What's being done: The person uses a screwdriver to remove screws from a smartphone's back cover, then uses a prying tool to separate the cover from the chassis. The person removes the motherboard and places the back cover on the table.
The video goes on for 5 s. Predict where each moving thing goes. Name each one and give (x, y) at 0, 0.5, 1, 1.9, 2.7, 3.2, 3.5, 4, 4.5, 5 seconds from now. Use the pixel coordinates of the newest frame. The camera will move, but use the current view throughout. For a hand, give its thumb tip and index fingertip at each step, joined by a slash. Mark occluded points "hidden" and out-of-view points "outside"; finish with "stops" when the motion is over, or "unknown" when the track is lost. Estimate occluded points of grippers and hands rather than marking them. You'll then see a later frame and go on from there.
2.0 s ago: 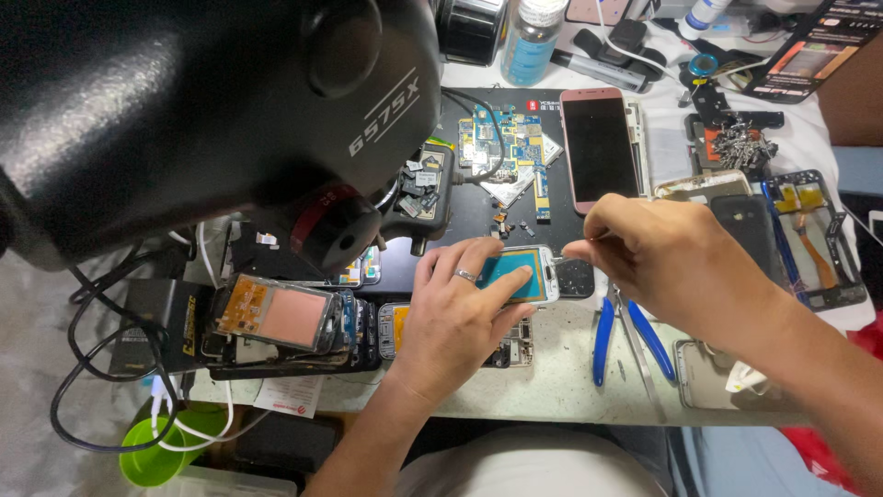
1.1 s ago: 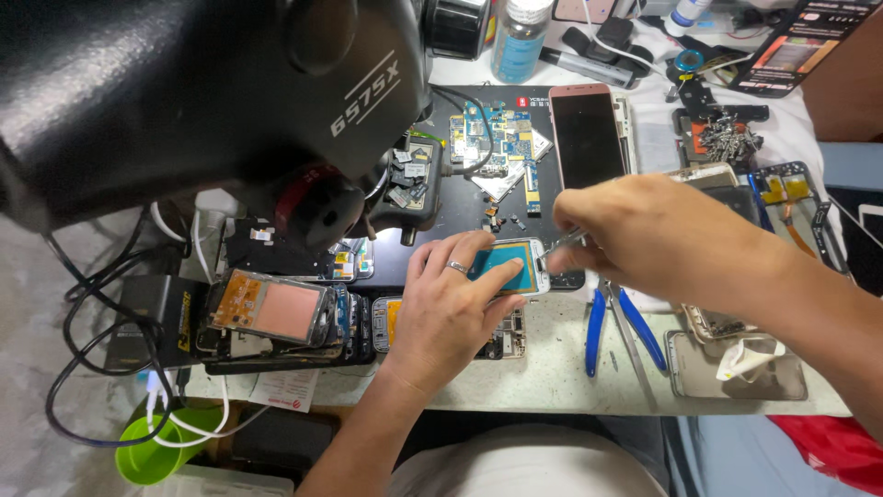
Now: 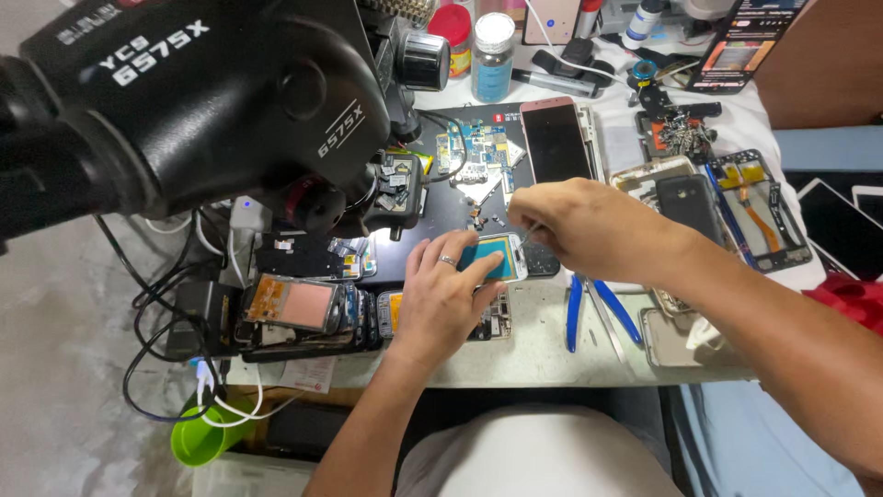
silver screwdriver with red cap: (534, 231) (538, 227) (542, 224) (570, 243) (554, 242) hidden hidden hidden hidden (529, 233)
left hand: (502, 289)/(497, 257) (500, 290)/(496, 259) (500, 277)/(489, 265) (498, 257)/(490, 245) (489, 275)/(496, 250) stops
right hand: (533, 239)/(526, 223) (532, 242)/(524, 230) (541, 233)/(531, 218) (575, 245)/(580, 239) (549, 246)/(560, 240) (532, 242)/(533, 227) (549, 257)/(530, 244) (533, 233)/(539, 230) (528, 245)/(550, 236) (531, 245)/(528, 227)

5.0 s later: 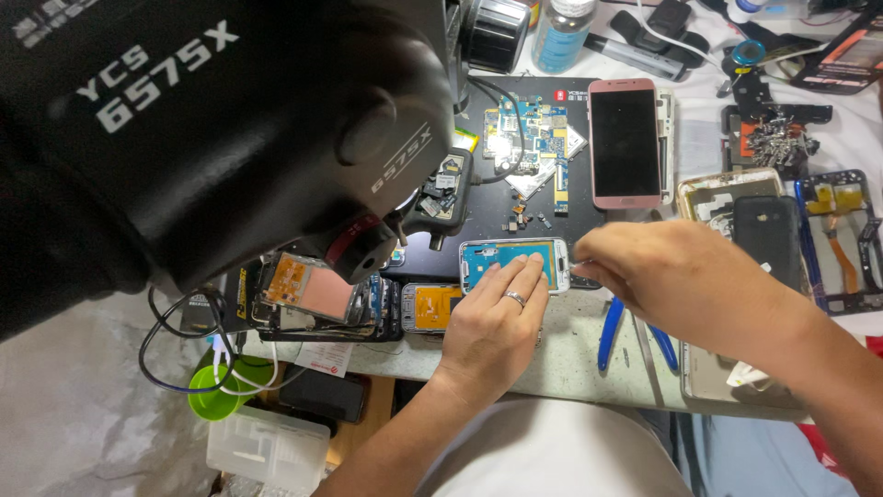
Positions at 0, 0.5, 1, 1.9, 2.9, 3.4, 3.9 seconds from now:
white phone chassis with teal inner panel: (513, 266) (513, 265) (516, 268) (515, 270) (532, 279) stops
silver screwdriver with red cap: (585, 262) (588, 268) (644, 288) (621, 262) (687, 280) (644, 261) (613, 246)
left hand: (529, 305)/(538, 272) (549, 300)/(542, 275) (564, 298)/(561, 296) (487, 283)/(451, 247) (540, 260)/(545, 243) (561, 316)/(552, 258) (554, 308)/(553, 260)
right hand: (585, 277)/(585, 255) (608, 280)/(594, 261) (653, 302)/(650, 286) (612, 264)/(619, 256) (686, 287)/(703, 273) (632, 267)/(639, 251) (602, 252)/(606, 240)

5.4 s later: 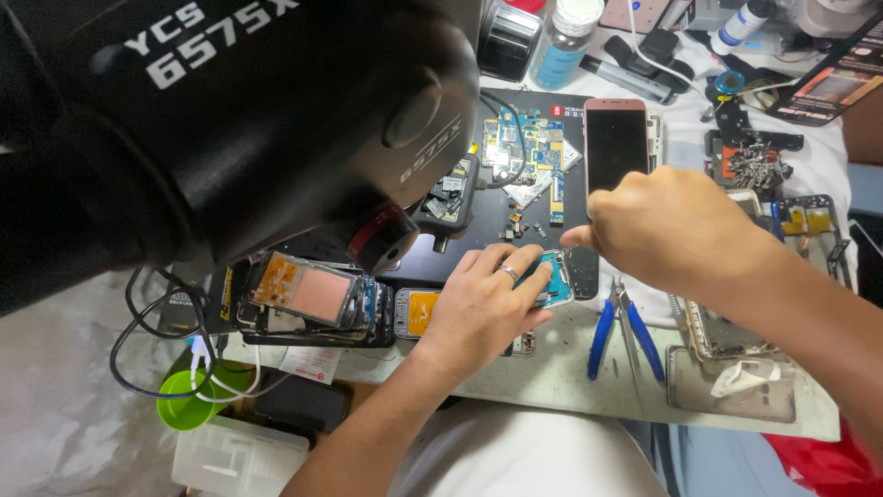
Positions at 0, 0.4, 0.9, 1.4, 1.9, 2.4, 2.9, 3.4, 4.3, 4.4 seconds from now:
silver screwdriver with red cap: hidden (582, 238) (581, 241) (580, 243) (579, 246) (630, 261) (630, 272) (610, 276) (631, 291) (630, 291)
left hand: (544, 318)/(547, 269) (547, 318)/(549, 271) (547, 319)/(547, 268) (550, 318)/(550, 270) (550, 319)/(550, 269) (547, 289)/(547, 271) (542, 279)/(543, 275) (554, 290)/(551, 267) (551, 303)/(544, 278) (550, 303)/(544, 278)
right hand: (577, 243)/(632, 237) (567, 259)/(589, 232) (578, 245)/(628, 229) (569, 254)/(573, 248) (581, 253)/(562, 235) (637, 273)/(632, 261) (629, 281)/(628, 272) (609, 285)/(611, 278) (621, 304)/(624, 287) (621, 308)/(623, 286)

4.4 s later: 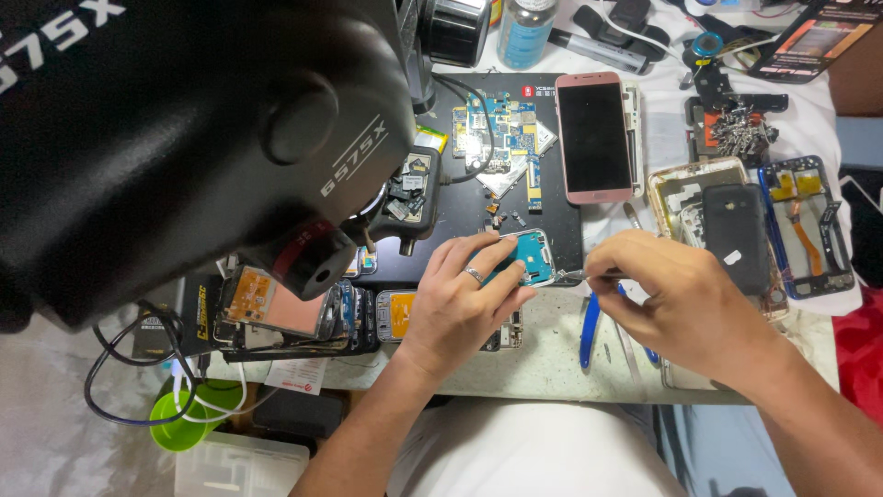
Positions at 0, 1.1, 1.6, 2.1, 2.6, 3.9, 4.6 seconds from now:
silver screwdriver with red cap: (607, 276) hidden hidden hidden hidden (590, 280) (634, 285)
left hand: (529, 293)/(520, 268) (530, 290)/(517, 263) (528, 292)/(518, 266) (527, 291)/(519, 262) (527, 292)/(517, 263) (525, 291)/(520, 270) (539, 289)/(538, 287)
right hand: (600, 295)/(599, 272) (585, 285)/(628, 276) (563, 301)/(589, 269) (590, 296)/(578, 276) (585, 290)/(572, 270) (599, 287)/(577, 264) (640, 291)/(645, 282)

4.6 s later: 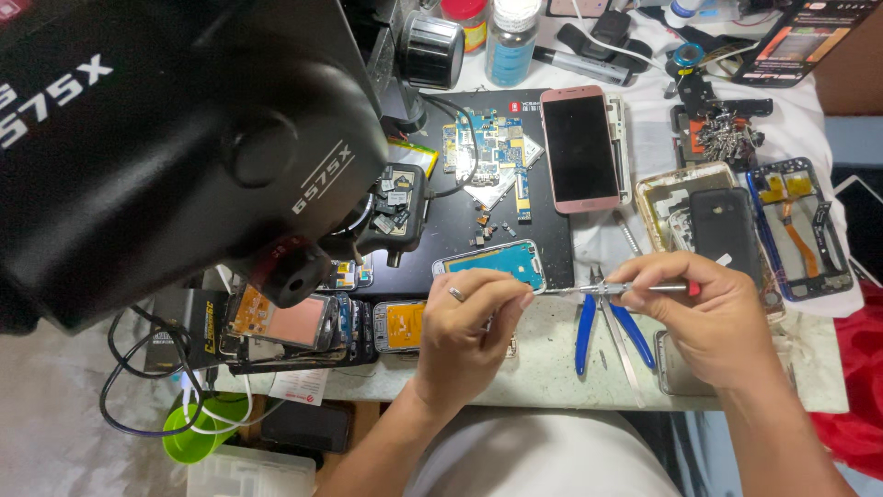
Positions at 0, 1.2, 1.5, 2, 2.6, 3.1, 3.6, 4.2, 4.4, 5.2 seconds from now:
white phone chassis with teal inner panel: (490, 272) (489, 273) (488, 276) (487, 294) (550, 322) (563, 342) (562, 341) (565, 338) (534, 328) (521, 348)
silver screwdriver with red cap: (618, 289) (560, 358) (547, 356) (569, 373) stops
flat metal tweezers (prying tool): (620, 345) (620, 345) (620, 345) (620, 345) (620, 345) (620, 345) (620, 345) (620, 345) (618, 337) (616, 314)
left hand: (527, 297)/(525, 294) (456, 287)/(431, 259) (454, 287)/(437, 264) (445, 284)/(434, 261) (507, 303)/(496, 277) (508, 303)/(504, 294) (515, 301)/(509, 300) (514, 303)/(511, 283) (502, 305)/(496, 276) (507, 301)/(515, 280)
right hand: (634, 294)/(637, 285) (569, 373)/(576, 362) (547, 366)/(559, 361) (551, 340)/(572, 313) (569, 333)/(561, 308) (569, 357)/(573, 323) (566, 356)/(572, 322) (571, 348)/(575, 321) (555, 351)/(545, 317) (609, 328)/(624, 315)

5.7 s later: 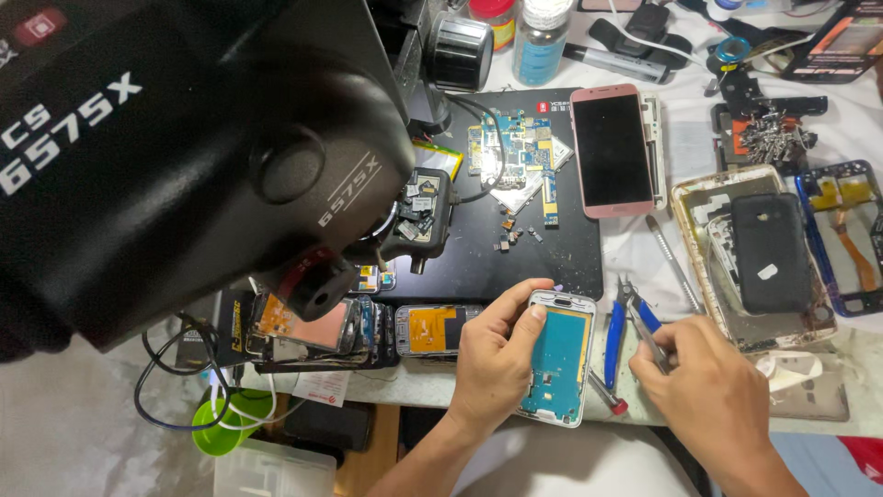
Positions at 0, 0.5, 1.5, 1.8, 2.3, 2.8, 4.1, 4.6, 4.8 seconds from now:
white phone chassis with teal inner panel: (557, 358) (567, 349) (570, 348) (569, 346) (566, 350) (553, 339) (563, 343) stops
flat metal tweezers (prying tool): (651, 341) (609, 345) (586, 324) (581, 325) (580, 325) (605, 322) (606, 325) (608, 313) (604, 311)
left hand: (540, 309)/(553, 288) (549, 320)/(548, 278) (550, 321)/(553, 284) (549, 318)/(551, 280) (549, 317)/(549, 281) (536, 315)/(533, 279) (541, 320)/(535, 288) (550, 315)/(545, 287) (564, 314)/(558, 283)
right hand: (642, 349)/(662, 346) (621, 368)/(605, 332) (612, 368)/(582, 320) (605, 365)/(580, 321) (596, 366)/(575, 322) (621, 349)/(607, 323) (613, 342)/(608, 312) (615, 337)/(605, 307) (620, 342)/(610, 306)

